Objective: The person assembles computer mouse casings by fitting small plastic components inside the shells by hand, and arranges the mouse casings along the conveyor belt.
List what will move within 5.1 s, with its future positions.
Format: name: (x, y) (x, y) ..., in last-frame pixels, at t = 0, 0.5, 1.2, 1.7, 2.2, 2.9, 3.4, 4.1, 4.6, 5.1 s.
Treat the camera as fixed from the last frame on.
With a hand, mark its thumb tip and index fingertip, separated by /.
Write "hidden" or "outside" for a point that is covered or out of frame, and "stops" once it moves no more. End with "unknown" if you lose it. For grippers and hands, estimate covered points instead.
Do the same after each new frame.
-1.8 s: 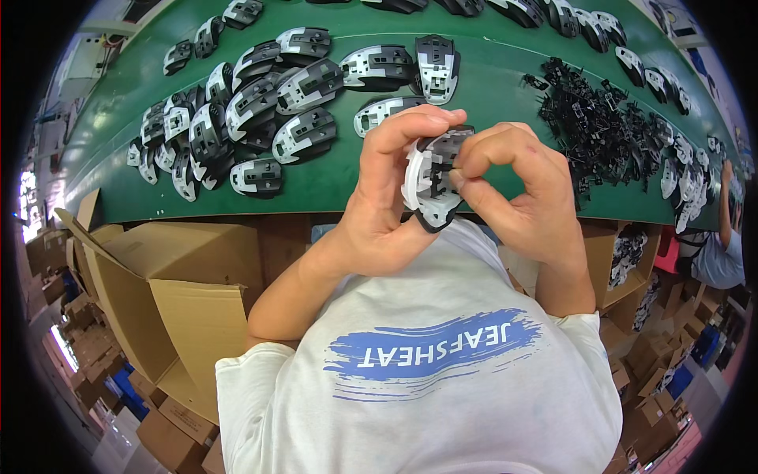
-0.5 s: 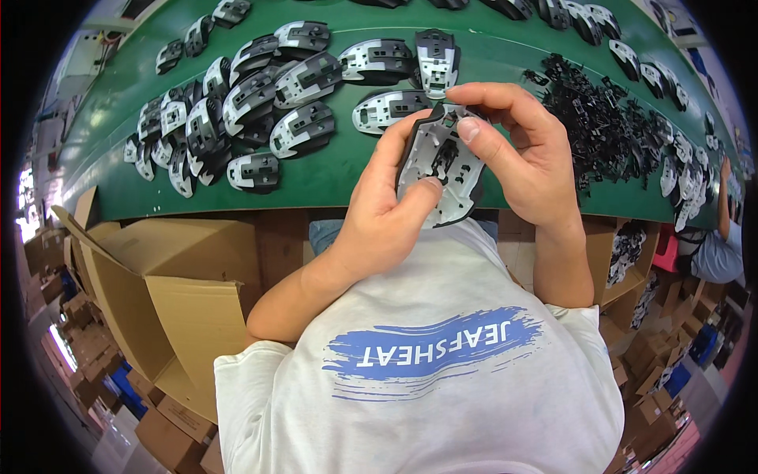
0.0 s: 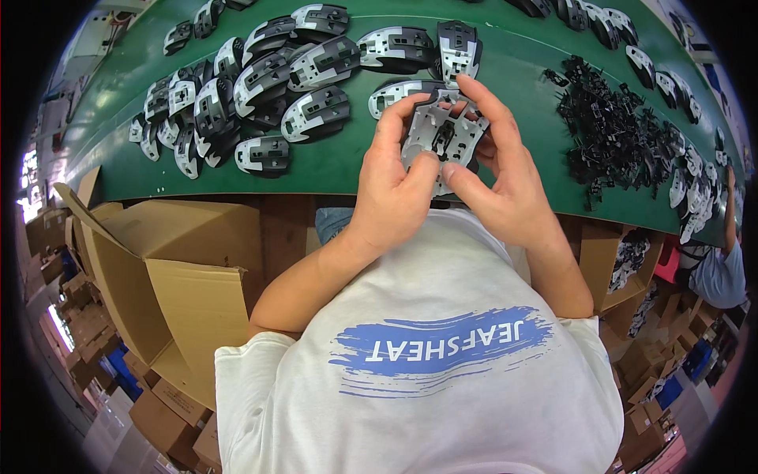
grey and black mouse shell: (444, 140) (447, 140) (413, 186) (122, 327) hidden hidden hidden hidden hidden hidden
small black plastic insert: (444, 136) (443, 143) (417, 184) hidden hidden hidden hidden hidden hidden hidden
grey and black mouse shell: (178, 37) (178, 37) (178, 37) (178, 37) (178, 37) (178, 37) (123, 4) outside outside outside
grey and black mouse shell: (208, 17) (208, 17) (208, 17) (208, 17) (208, 17) (208, 17) outside hidden hidden hidden
grey and black mouse shell: (221, 5) (221, 5) (221, 5) (221, 5) (221, 5) (221, 5) (213, 11) outside outside outside
left hand: (427, 154)/(429, 98) (424, 162)/(425, 108) (402, 203)/(397, 135) (126, 330)/(112, 323) (77, 257)/(66, 235) (186, 26)/(156, 47) (201, 35)/(188, 31) (197, 33)/(185, 22) (191, 25)/(177, 18) (206, 15)/(183, 19)
right hand: (454, 168)/(459, 85) (446, 164)/(455, 95) (436, 215)/(434, 116) (459, 170)/(443, 129) (555, 105)/(561, 76) outside (217, 33)/outside (239, 2)/outside outside outside

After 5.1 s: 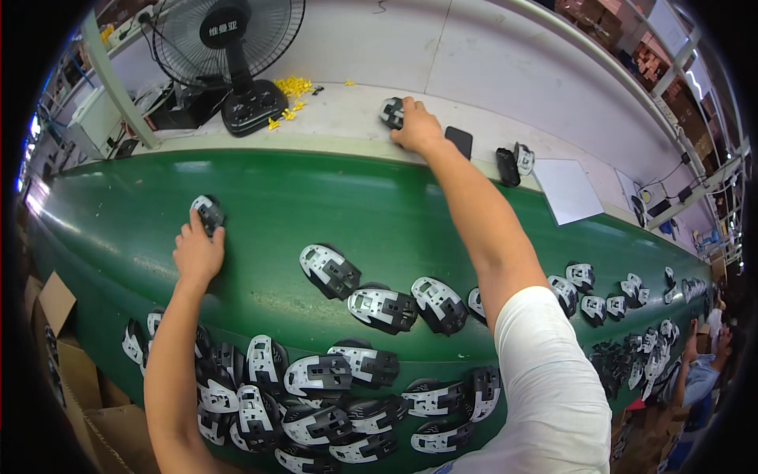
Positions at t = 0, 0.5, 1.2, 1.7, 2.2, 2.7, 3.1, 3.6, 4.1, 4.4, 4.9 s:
grey and black mouse shell: (207, 214) (210, 202) (206, 197) (213, 188) (225, 178) (230, 185) (235, 175) (240, 137) (319, 107) stops
grey and black mouse shell: hidden hidden hidden hidden hidden (206, 236) (229, 208) (237, 184) (307, 138) stops
grey and black mouse shell: (329, 270) (329, 270) (305, 265) (337, 206) (354, 118) stops
grey and black mouse shell: (381, 308) (381, 308) (377, 269) (373, 239) (386, 180) (395, 141) stops
grey and black mouse shell: (438, 305) (438, 305) (438, 305) (438, 305) (438, 305) (421, 308) (432, 304) (432, 287) stops
left hand: (220, 231)/(193, 214) (222, 211)/(194, 196) (216, 204)/(189, 191) (212, 202)/(197, 187) (225, 195)/(211, 182) (215, 226)/(199, 209) (243, 174)/(216, 166) (249, 144)/(226, 136) (266, 78)/(258, 83) (238, 111)/(226, 96) (248, 107)/(239, 103)
right hand: (392, 132)/(406, 101) (355, 302)/(341, 240) (324, 297)/(311, 255) (357, 238)/(347, 193) (367, 130)/(357, 104) (424, 344)/(400, 293) (432, 342)/(419, 302) (447, 323)/(428, 296) (444, 327)/(426, 301) stops

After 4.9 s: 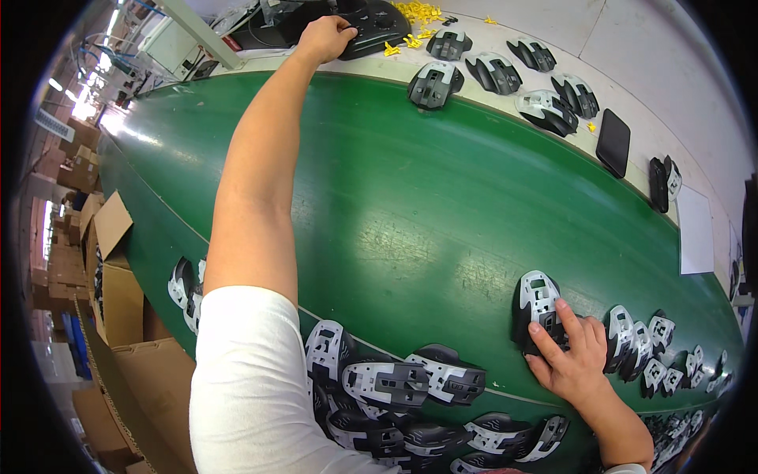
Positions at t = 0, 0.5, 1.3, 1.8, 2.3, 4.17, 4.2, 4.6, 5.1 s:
grey and black mouse shell: (435, 84) (435, 84) (435, 84) (470, 62) stops
grey and black mouse shell: (540, 313) (533, 310) (526, 310) (522, 292) (527, 258) (510, 240) (508, 241) (497, 237) (505, 175)
left hand: (356, 31)/(344, 27) (351, 34)/(355, 22) (392, 36)/(388, 18) (483, 53)/(443, 32) (386, 22)/(369, 14) (394, 34)/(376, 23) (394, 34)/(376, 23) (384, 37)/(381, 24) (428, 65)/(425, 38)
right hand: (532, 357)/(529, 327) (527, 354)/(523, 327) (515, 348)/(512, 321) (531, 313)/(517, 293) (519, 275)/(517, 239) (517, 275)/(519, 225) (516, 276)/(518, 226) (502, 273)/(510, 225) (517, 192)/(526, 159)

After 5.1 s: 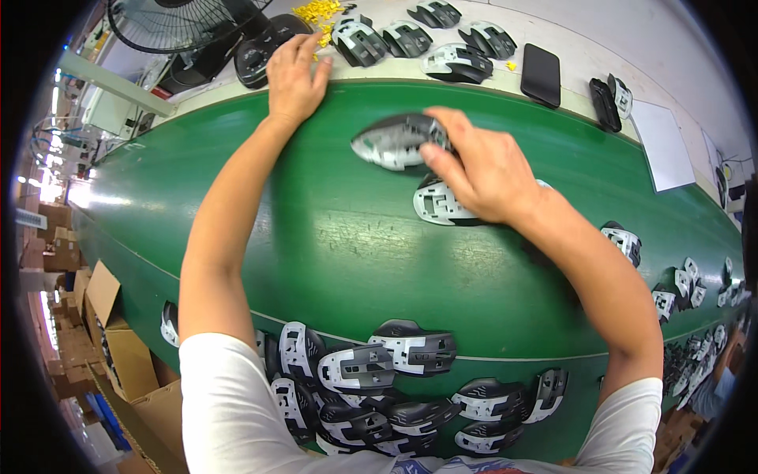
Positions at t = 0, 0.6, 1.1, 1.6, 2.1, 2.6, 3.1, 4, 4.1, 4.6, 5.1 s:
grey and black mouse shell: (400, 141) (495, 42) (500, 43) (500, 43) hidden hidden hidden hidden hidden hidden hidden
grey and black mouse shell: (448, 201) (448, 201) (448, 195) (413, 217) outside (478, 472) outside outside outside outside outside
small black plastic insert: hidden hidden hidden hidden hidden hidden (545, 446) outside outside outside outside
left hand: (329, 57)/(319, 33) (314, 62)/(321, 38) (459, 189)/(434, 143) (426, 201)/(343, 154) (467, 469)/(444, 436) (482, 456)/(465, 413) outside/(483, 451) outside/(490, 454) outside/(492, 461) outside/(494, 473) outside/(497, 458)
right hand: (426, 154)/(428, 118) (472, 72)/(477, 30) (538, 421)/(544, 408) (521, 427)/(534, 410) (526, 424)/(538, 411) (601, 364)/(612, 351) (540, 452)/(553, 439) outside outside outside outside

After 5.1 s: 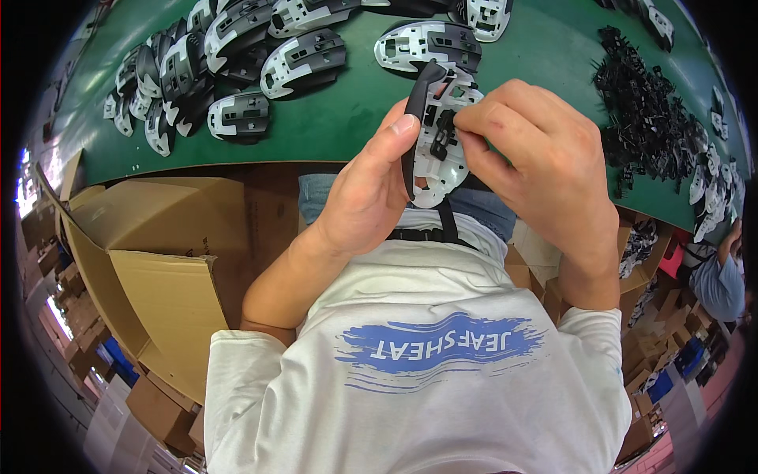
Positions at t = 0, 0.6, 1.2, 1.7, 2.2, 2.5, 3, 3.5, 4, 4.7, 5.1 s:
grey and black mouse shell: (442, 134) (453, 140) (462, 146) (464, 156) (477, 158) (467, 163) (468, 151) (447, 143) (392, 186) hidden hidden
small black plastic insert: (443, 133) (453, 140) (464, 144) (460, 145) (470, 154) (462, 154) (465, 144) (439, 141) (399, 177) hidden hidden
left hand: (394, 110)/(447, 91) (421, 121)/(462, 95) (439, 138)/(459, 99) (435, 141)/(474, 112) (441, 146)/(469, 107) (426, 152)/(461, 108) (452, 171)/(451, 99) (421, 161)/(419, 104) (393, 203)/(367, 132) (151, 303)/(139, 292) unknown
right hand: (478, 130)/(475, 123) (475, 140)/(481, 140) (485, 143)/(498, 144) (476, 145)/(483, 140) (486, 157)/(497, 154) (485, 170)/(494, 145) (478, 164)/(498, 87) (447, 164)/(467, 101) (433, 244)/(427, 107) (593, 77)/(597, 57) (570, 76)/(571, 64)

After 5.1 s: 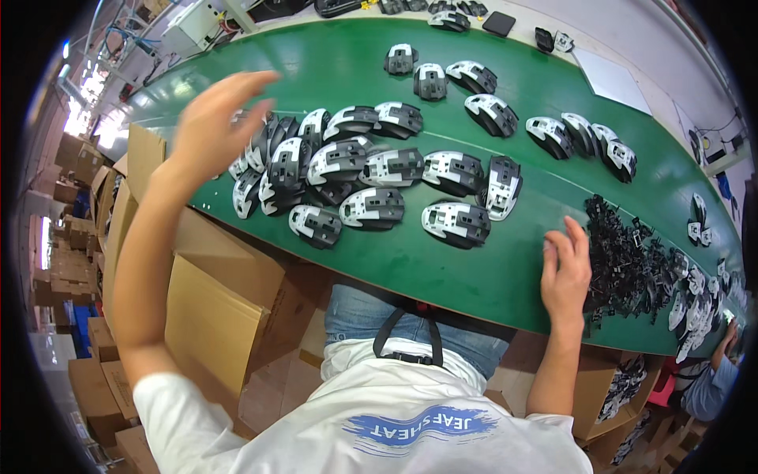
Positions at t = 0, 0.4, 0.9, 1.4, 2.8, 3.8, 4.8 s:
grey and black mouse shell: (400, 59) (394, 60) (422, 145) (460, 302) (460, 327) (457, 308) (456, 287)
small black plastic insert: hidden (526, 247) (527, 242) (470, 301) (456, 327) (452, 311) (452, 287)
left hand: (264, 103)/(273, 77) (373, 62)/(410, 56) outside (440, 258)/(492, 259) (437, 290)/(484, 286) (439, 324)/(442, 283) (432, 297)/(441, 266)
right hand: (552, 243)/(553, 234) (523, 254)/(530, 243) (533, 256)/(534, 244) (493, 314)/(499, 302) (470, 318)/(495, 281) (456, 312)/(465, 278) (450, 306)/(472, 254)

